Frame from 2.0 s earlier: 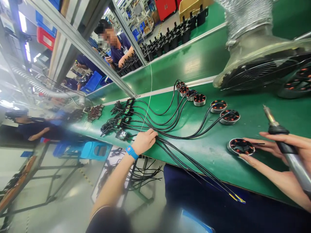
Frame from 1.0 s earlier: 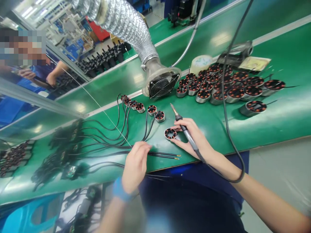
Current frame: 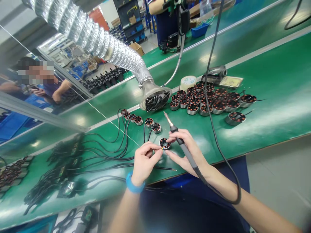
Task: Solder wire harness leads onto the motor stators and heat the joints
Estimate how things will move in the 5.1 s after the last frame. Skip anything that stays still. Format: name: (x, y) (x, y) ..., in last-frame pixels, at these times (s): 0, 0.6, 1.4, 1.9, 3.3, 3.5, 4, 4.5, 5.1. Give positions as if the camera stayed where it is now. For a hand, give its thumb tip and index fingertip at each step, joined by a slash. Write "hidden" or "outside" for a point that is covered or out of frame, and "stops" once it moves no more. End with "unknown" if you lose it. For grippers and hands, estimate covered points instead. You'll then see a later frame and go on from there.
soldering iron: (185, 148) (178, 161) (180, 158) hidden (200, 153) (201, 153) (192, 157) (166, 153) (173, 155)
left hand: (163, 150)/(162, 151) (158, 148)/(158, 153) (163, 153)/(163, 158) (157, 145)/(157, 150) (158, 145)/(158, 149) (158, 144)/(158, 149) (158, 144)/(158, 149) (157, 147)/(158, 150) (162, 145)/(161, 150)
right hand: (168, 149)/(169, 137) (163, 152)/(165, 151) (167, 152)/(163, 149) unknown

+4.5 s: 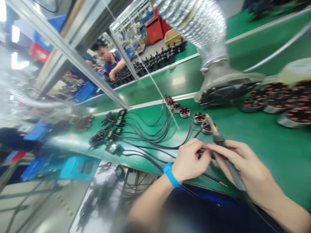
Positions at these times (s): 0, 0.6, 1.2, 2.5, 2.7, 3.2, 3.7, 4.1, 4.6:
soldering iron: (230, 166) (242, 174) (239, 165) outside outside outside (245, 165) (246, 165) (247, 167)
black harness cable: (158, 148) (169, 148) stops
left hand: (210, 151)/(211, 156) (221, 153)/(215, 157) (225, 151)/(218, 155) (220, 150)/(215, 154) (220, 150)/(215, 154) (220, 149)/(216, 154) (219, 149)/(215, 154) (216, 150)/(216, 155) (216, 153)/(222, 152)
right hand: (219, 162)/(208, 149) (230, 165)/(225, 152) (219, 159)/(228, 144) (273, 178)/(270, 173) (287, 178)/(282, 174) (262, 173)/(266, 166) (229, 155)/(226, 143) stops

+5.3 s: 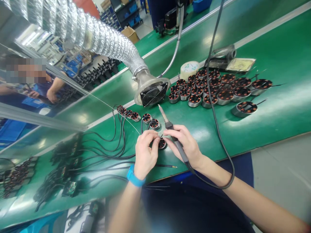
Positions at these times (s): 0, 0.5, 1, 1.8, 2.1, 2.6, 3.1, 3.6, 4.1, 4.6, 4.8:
soldering iron: (178, 144) (173, 149) (184, 149) (208, 149) (212, 147) (186, 147) (174, 144) (177, 146) (178, 149) stops
motor stator with copper windings: (162, 144) (164, 143) (164, 145) (164, 145) (164, 145) (164, 145) (165, 144) (169, 142) stops
black harness cable: (123, 158) (126, 157) (126, 157) (126, 157) (127, 156) (126, 157) (125, 157) (123, 159) (121, 159) (142, 171) (143, 170)
left hand: (158, 138)/(161, 141) (159, 139)/(163, 141) (160, 140)/(162, 143) (159, 140)/(162, 143) (160, 140)/(162, 143) (159, 140)/(162, 143) (159, 139)/(162, 143) (157, 145)/(159, 151) (158, 140)/(158, 146) (167, 146)/(164, 151) (162, 147)/(162, 153)
right hand: (168, 139)/(164, 132) (163, 147)/(163, 133) unknown

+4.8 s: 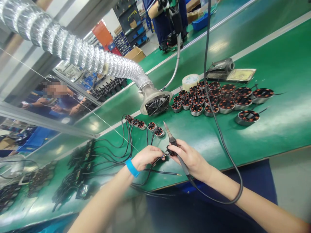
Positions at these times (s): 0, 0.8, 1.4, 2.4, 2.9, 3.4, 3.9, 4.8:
left hand: (166, 154)/(166, 160) (168, 155)/(164, 159) (170, 152)/(165, 158) (174, 152)/(169, 155) (168, 152)/(165, 157) (169, 155)/(164, 151) (166, 150)/(165, 154) (168, 148)/(165, 156)

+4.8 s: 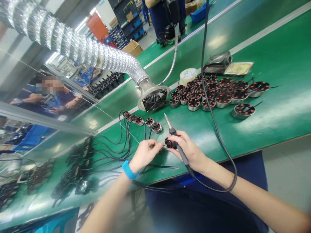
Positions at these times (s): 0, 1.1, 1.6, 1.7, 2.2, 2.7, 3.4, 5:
soldering iron: (180, 150) (191, 136) (189, 131) (189, 131) (188, 127) (186, 152) (192, 150) hidden
motor stator with copper windings: (171, 143) (162, 133) stops
motor stator with copper windings: (194, 105) (194, 105) (187, 114) (186, 115) (180, 124) (172, 148) (180, 151) hidden
black harness cable: (142, 171) (130, 164) stops
black harness cable: (155, 166) (155, 166) (145, 164) (144, 164) (143, 164) (147, 164) stops
left hand: (166, 143)/(163, 150) (156, 151)/(156, 148) (164, 172)/(165, 165) (164, 171)/(164, 168) (163, 166)/(163, 167) (163, 148)/(167, 152) (165, 151)/(165, 156) (183, 141)/(176, 150)
right hand: (171, 147)/(168, 139) (183, 129)/(177, 123) unknown

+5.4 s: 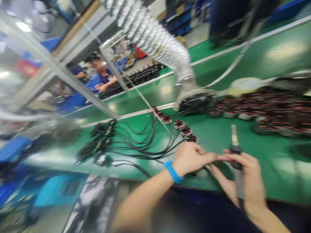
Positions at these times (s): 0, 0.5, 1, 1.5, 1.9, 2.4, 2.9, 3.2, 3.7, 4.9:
soldering iron: (238, 175) (238, 176) (235, 174) (233, 173) (231, 173) (229, 172) (226, 169) (232, 176) (218, 176) (193, 167)
motor stator with copper windings: hidden (204, 162) (206, 161) (217, 165) (227, 168) (203, 158) (200, 158) (202, 158) (199, 157) (206, 158)
black harness cable: (166, 164) (166, 164) (166, 164) (166, 164) (166, 164) (166, 164) (164, 162) (158, 161) (155, 161) hidden
left hand: (220, 155)/(206, 164) (216, 155)/(212, 164) (206, 152)/(208, 157) unknown
right hand: (216, 161)/(224, 157) (216, 163)/(223, 157) (208, 164)/(220, 155) unknown

